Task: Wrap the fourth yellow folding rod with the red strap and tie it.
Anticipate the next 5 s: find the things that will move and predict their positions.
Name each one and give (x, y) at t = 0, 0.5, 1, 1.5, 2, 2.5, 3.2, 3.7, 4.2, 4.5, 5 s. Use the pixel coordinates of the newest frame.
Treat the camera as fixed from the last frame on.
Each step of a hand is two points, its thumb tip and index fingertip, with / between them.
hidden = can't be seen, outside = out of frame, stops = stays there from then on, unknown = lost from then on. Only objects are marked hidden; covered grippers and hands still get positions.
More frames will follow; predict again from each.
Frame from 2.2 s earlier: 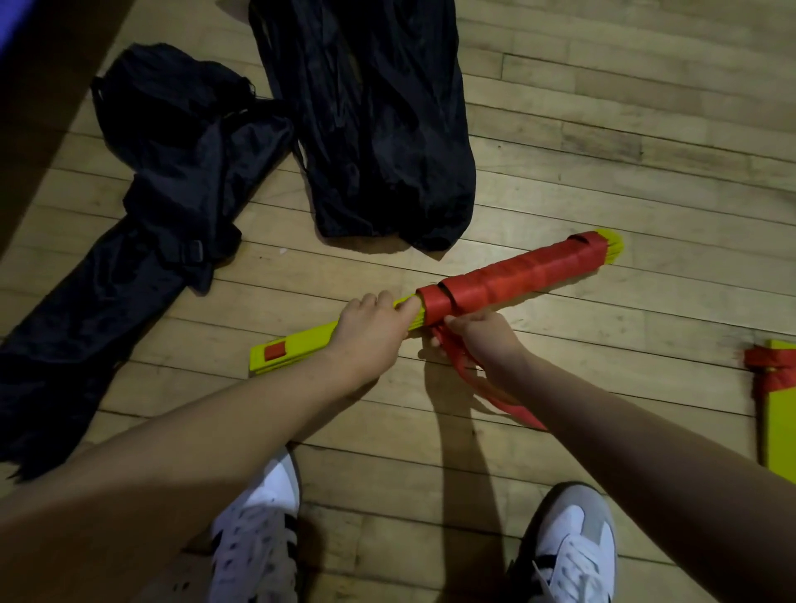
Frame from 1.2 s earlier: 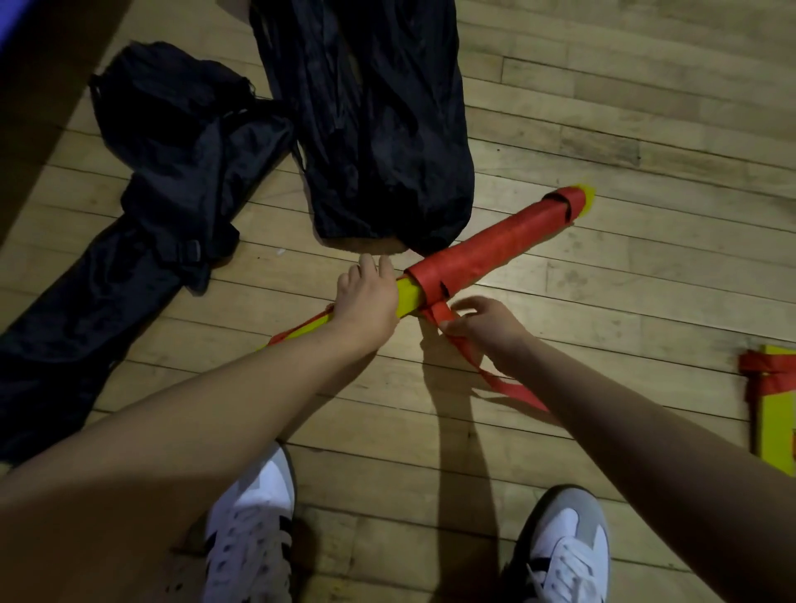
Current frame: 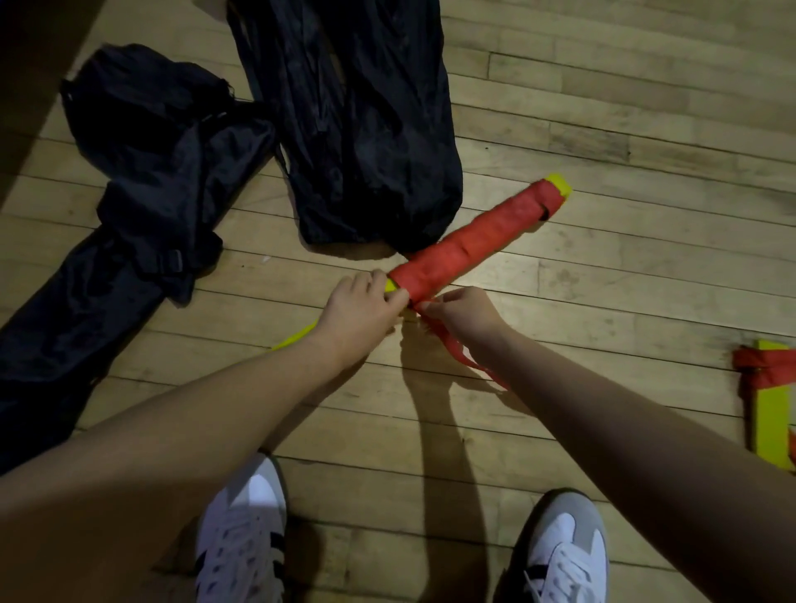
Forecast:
yellow folding rod: (420, 274) (432, 282) (430, 313) (413, 281) (429, 282) (425, 282) (439, 288) (455, 272) (468, 281) (465, 292) (443, 283)
red strap: (450, 342) (455, 359) (453, 377) (457, 365) (450, 365) (444, 357) (454, 362) (478, 350) (468, 370) (461, 364) (452, 355)
left hand: (379, 337)/(375, 309) (388, 326)/(374, 283) (401, 351)/(388, 298) (378, 314)/(364, 274) (402, 322)/(384, 287) (370, 315)/(380, 273) (395, 328)/(393, 278) (414, 299)/(406, 262) (424, 321)/(412, 287) (412, 341)/(419, 314) (408, 317)/(391, 271)
right hand: (425, 311)/(422, 316) (437, 341)/(435, 351) (436, 340)/(427, 350) (429, 342)/(437, 350) (427, 331)/(429, 343) (424, 327)/(429, 338) (436, 331)/(435, 337) (457, 311)/(463, 321) (450, 341)/(452, 348) (450, 336)/(444, 342) (435, 319)/(430, 331)

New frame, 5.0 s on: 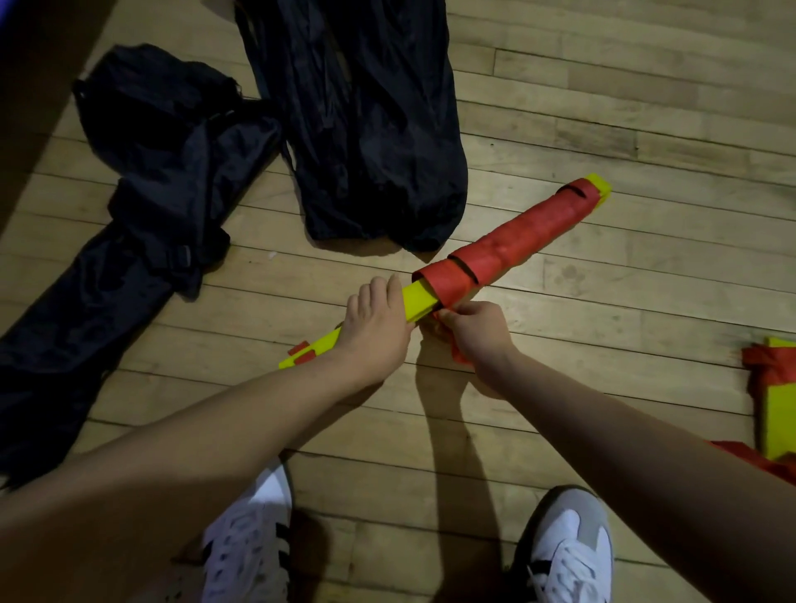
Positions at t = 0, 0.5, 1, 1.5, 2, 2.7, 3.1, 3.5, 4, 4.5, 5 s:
yellow folding rod: (448, 279) (421, 259) (439, 277) (440, 274) (448, 286) (469, 278) (474, 284) (462, 257) (474, 278) (450, 250) (461, 270)
red strap: (456, 351) (432, 354) (448, 364) (445, 353) (456, 370) (461, 361) (471, 370) (457, 337) (456, 348) (480, 360) (493, 373)
left hand: (413, 312)/(396, 266) (368, 310)/(356, 272) (393, 330)/(383, 299) (372, 316)/(384, 293) (392, 328)/(395, 278) (413, 353)/(418, 300) (393, 333)/(426, 296) (377, 298)/(388, 239) (411, 336)/(419, 289) (371, 302)/(377, 267) (381, 335)/(393, 308)
right hand: (440, 314)/(434, 326) (423, 339)/(414, 348) (427, 328)/(424, 339) (426, 314)/(423, 327) (440, 344)/(438, 357) (451, 334)/(444, 339) (453, 344)/(453, 354) (452, 321)/(444, 334) (453, 325)/(444, 327) (436, 321)/(440, 330) (444, 324)/(446, 330)

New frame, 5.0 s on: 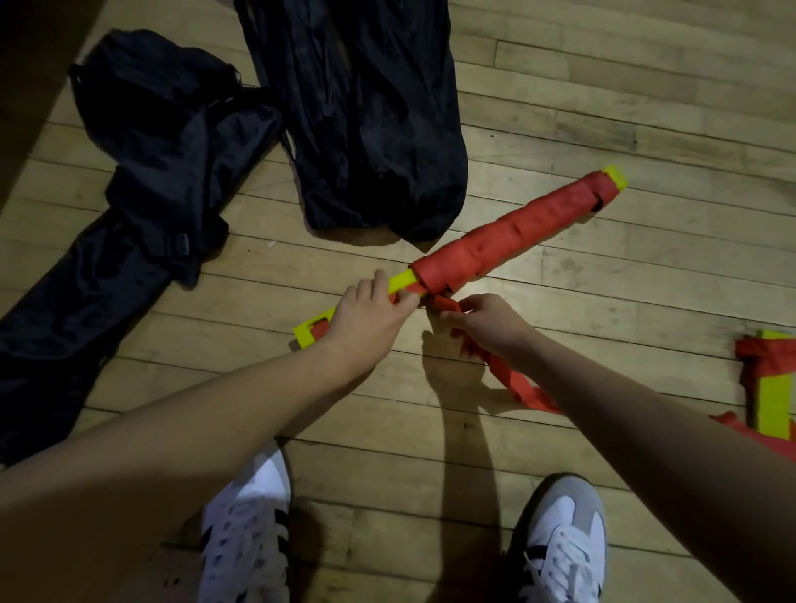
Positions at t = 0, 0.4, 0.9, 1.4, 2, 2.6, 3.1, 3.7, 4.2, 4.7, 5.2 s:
yellow folding rod: (460, 260) (463, 259) (464, 246) (481, 271) (435, 247) (451, 266) (457, 271) (444, 254) (460, 270) (434, 229) (466, 265)
red strap: (491, 362) (501, 376) (486, 362) (484, 371) (444, 356) (453, 366) (455, 356) (420, 308) (463, 365) (436, 312) (450, 347)
left hand: (380, 324)/(392, 297) (388, 313)/(388, 273) (380, 280)/(382, 232) (404, 336)/(406, 303) (350, 308)/(358, 285) (376, 321)/(370, 283) (386, 340)/(381, 313) (365, 301)/(369, 267) (386, 326)/(401, 297) (361, 271)/(361, 220) (393, 339)/(401, 306)
right hand: (443, 314)/(445, 320) (448, 308)/(443, 331) (440, 301)/(436, 314) (454, 310)/(450, 323) (406, 314)/(406, 319) (419, 326)/(421, 339) (426, 320)/(418, 327) (421, 302)/(415, 318) (432, 320)/(427, 328) (436, 309)/(427, 320) (439, 329)/(428, 332)

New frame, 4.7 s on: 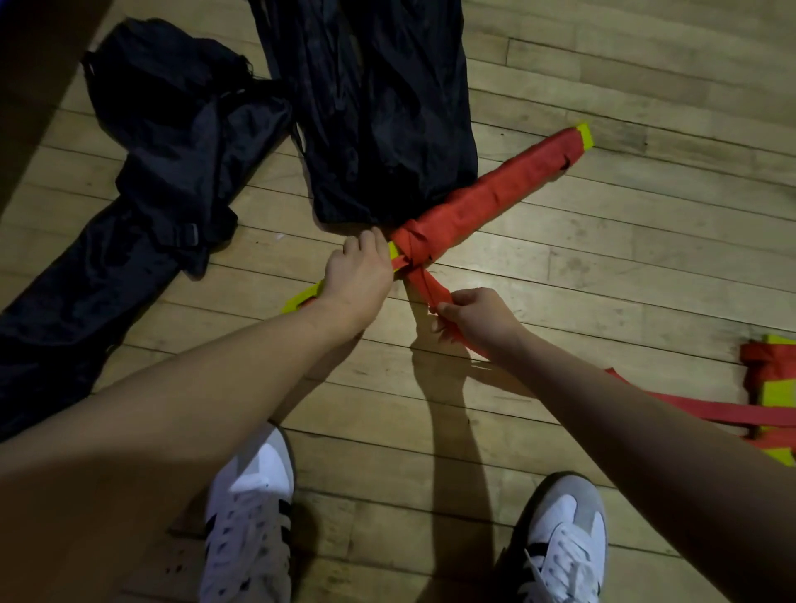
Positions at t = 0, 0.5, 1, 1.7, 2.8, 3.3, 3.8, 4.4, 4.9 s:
yellow folding rod: (443, 225) (473, 262) (455, 239) (461, 247) (466, 245) (477, 261) (482, 267) (455, 231) (476, 268)
red strap: (443, 308) (456, 343) (432, 302) (453, 334) (490, 365) (518, 393) (539, 414) (450, 383) (448, 386)
left hand: (369, 266)/(371, 214) (399, 334)/(408, 302) (384, 302)/(377, 265) (406, 323)/(400, 271) (382, 294)/(381, 258) (411, 312)/(397, 270) (405, 326)/(390, 286) (393, 289)/(369, 246) (408, 331)/(408, 291)
right hand: (442, 305)/(434, 316) (445, 325)/(434, 328) (438, 308)/(435, 321) (434, 306)/(432, 315) (436, 317)/(438, 329) (438, 315)/(438, 326) (437, 326)/(447, 339) (445, 332)/(435, 333) (441, 330)/(439, 336)

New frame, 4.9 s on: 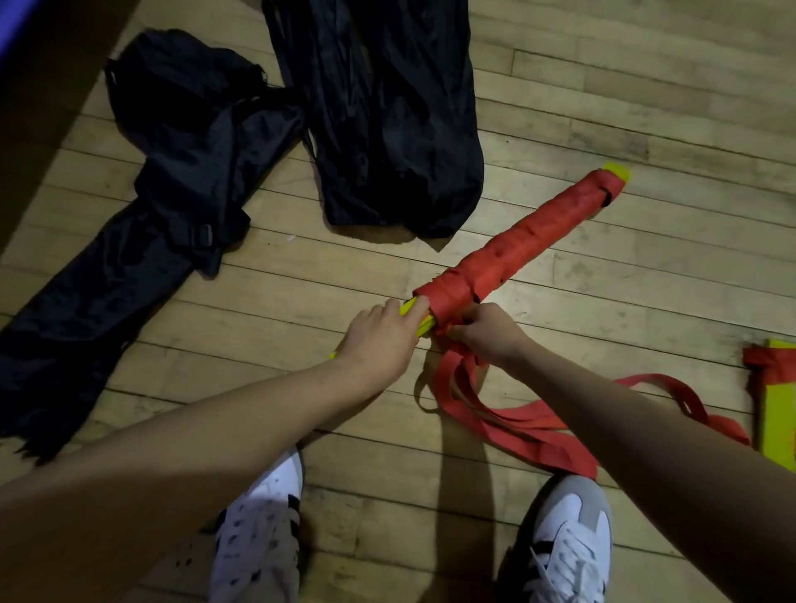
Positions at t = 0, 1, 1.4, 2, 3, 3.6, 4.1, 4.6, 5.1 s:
yellow folding rod: (483, 270) (491, 248) (477, 242) (478, 252) stops
red strap: (455, 385) (459, 376) (470, 376) (479, 383) (511, 338) (509, 319) (551, 342) (533, 346) (519, 343)
left hand: (416, 331)/(416, 292) (418, 312)/(410, 266) (382, 300)/(385, 265) (391, 337)/(401, 307) (500, 311)/(499, 315) (486, 312)/(482, 310) (430, 305)/(431, 277) (406, 307)/(404, 269) (407, 310)/(391, 258)
right hand: (448, 330)/(446, 336) (441, 303)/(447, 310) (455, 318)/(466, 330) (452, 318)/(464, 312) (517, 328)/(509, 301) (512, 322)/(538, 314) (453, 316)/(470, 303) (441, 312)/(455, 299) (433, 325)/(442, 335)

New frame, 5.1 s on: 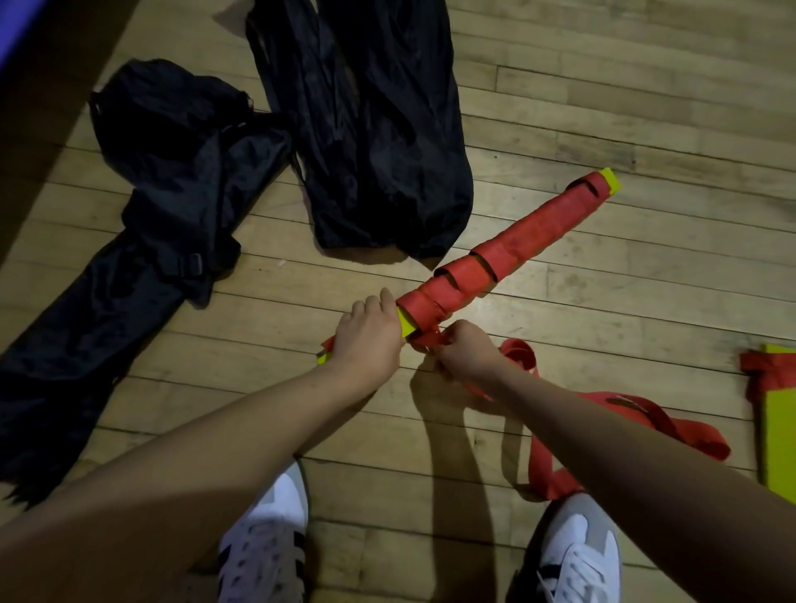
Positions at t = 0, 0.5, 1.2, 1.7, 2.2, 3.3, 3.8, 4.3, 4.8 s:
yellow folding rod: (473, 271) (483, 286) (484, 281) (462, 245) (489, 258) (489, 261) (485, 246) (493, 257) (489, 254)
red strap: (516, 361) (518, 363) (505, 419) (512, 402) (510, 402) (518, 408) (520, 402) (519, 397) (524, 396)
left hand: (402, 331)/(384, 280) (401, 339)/(398, 302) (406, 346)/(406, 292) (393, 305)/(382, 273) (402, 348)/(417, 308) (415, 338)/(413, 289) (398, 313)/(403, 274) (410, 336)/(417, 300) (389, 322)/(390, 271)
right hand: (429, 345)/(439, 354) (435, 339)/(429, 355) (428, 349)/(434, 366) (438, 336)/(435, 353) (443, 324)/(440, 341) (446, 342)/(448, 351) (446, 330)/(452, 348) (453, 328)/(452, 342) (445, 359)/(459, 363)

